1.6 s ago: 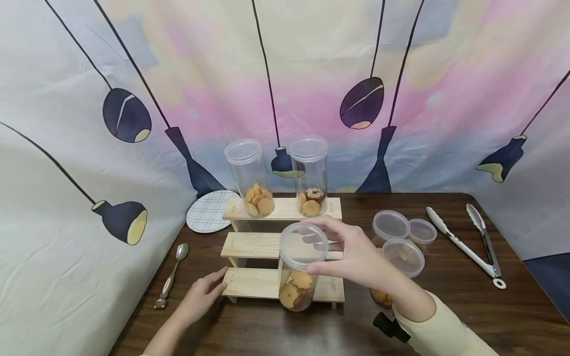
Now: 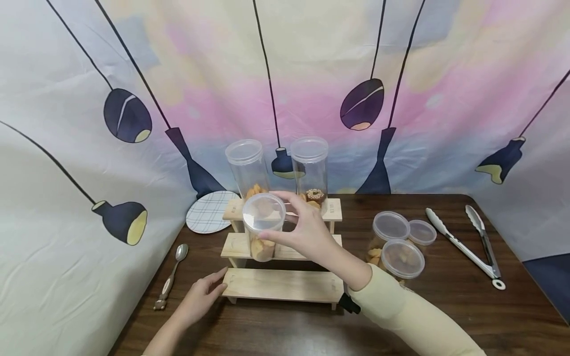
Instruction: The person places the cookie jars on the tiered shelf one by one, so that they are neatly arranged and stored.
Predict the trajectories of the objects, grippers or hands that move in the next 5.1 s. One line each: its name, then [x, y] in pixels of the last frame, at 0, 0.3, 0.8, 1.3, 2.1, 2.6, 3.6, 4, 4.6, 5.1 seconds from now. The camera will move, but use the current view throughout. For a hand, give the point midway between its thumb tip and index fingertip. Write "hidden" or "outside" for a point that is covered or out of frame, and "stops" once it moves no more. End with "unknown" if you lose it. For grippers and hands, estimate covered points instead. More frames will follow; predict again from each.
tall clear jar of flower-shaped cookies: [264, 227] [261, 224] [260, 223] [256, 220] stops
right hand: [256, 215] [252, 212] [250, 205] [247, 203] [250, 205] [264, 213] [340, 249] [376, 245] [401, 258] [398, 259]

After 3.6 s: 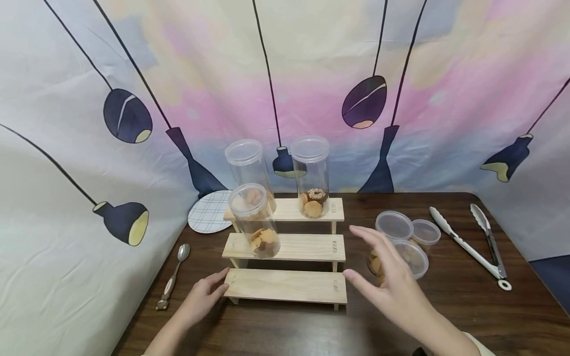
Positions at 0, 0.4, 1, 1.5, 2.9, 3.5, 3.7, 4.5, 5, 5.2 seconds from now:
tall clear jar of small orange cookies: [406, 265] [406, 265] [406, 265] [400, 274] [395, 274] [392, 267] [390, 266] [370, 257] [351, 249] [344, 245]
right hand: [341, 251] [378, 246] [405, 259] [402, 260] [397, 261] [394, 255] [392, 252] [372, 242] [349, 234] [342, 230]

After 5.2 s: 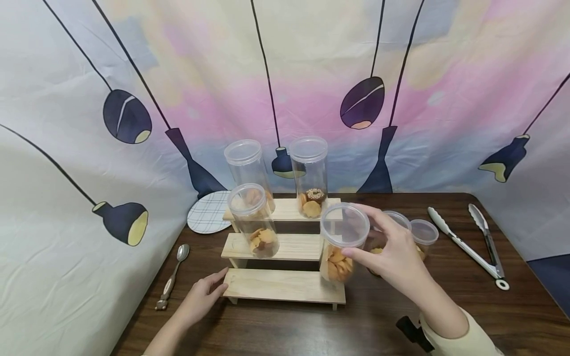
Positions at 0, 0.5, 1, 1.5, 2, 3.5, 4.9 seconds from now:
tall clear jar of small orange cookies: [341, 243] [326, 234] [317, 228] [313, 224] [312, 220] stops
right hand: [340, 230] [323, 220] [313, 214] [308, 209] [306, 202] [340, 207] [386, 224]

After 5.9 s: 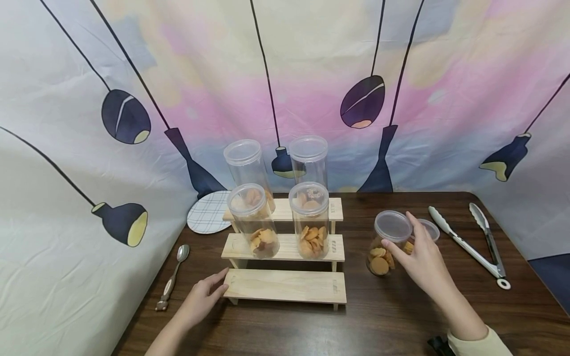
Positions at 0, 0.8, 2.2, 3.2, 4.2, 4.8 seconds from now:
medium clear jar of round biscuits: [387, 242] [385, 246] [368, 264] [333, 274] [283, 280] [260, 272]
right hand: [391, 227] [388, 229] [369, 251] [331, 263] [274, 268] [250, 263]

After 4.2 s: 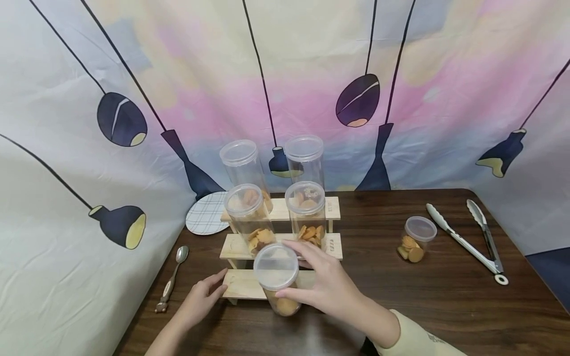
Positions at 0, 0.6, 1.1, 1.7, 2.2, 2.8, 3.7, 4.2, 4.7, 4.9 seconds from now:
medium clear jar of round biscuits: [280, 280] [257, 272] [255, 268] stops
right hand: [271, 268] [247, 263] [243, 259] [243, 252] [244, 252] [250, 273] [310, 271] [349, 254] [387, 238] [398, 238]

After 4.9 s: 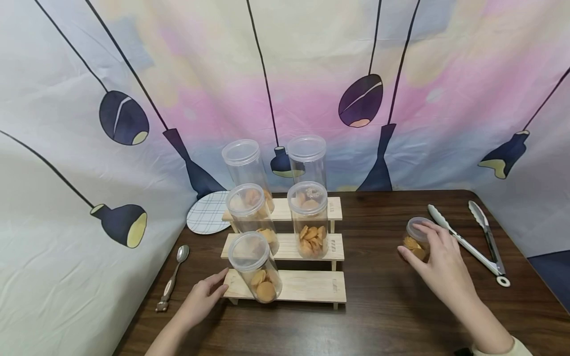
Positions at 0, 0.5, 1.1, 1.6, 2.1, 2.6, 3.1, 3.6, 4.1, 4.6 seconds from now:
small clear jar of cookies: [415, 240] [419, 240] [418, 241] [418, 240] [417, 241] [408, 246] [398, 251] [385, 262] [373, 269] [351, 273]
right hand: [400, 239] [418, 231] [419, 231] [417, 232] [416, 234] [408, 239] [395, 247] [382, 258] [367, 265] [346, 270]

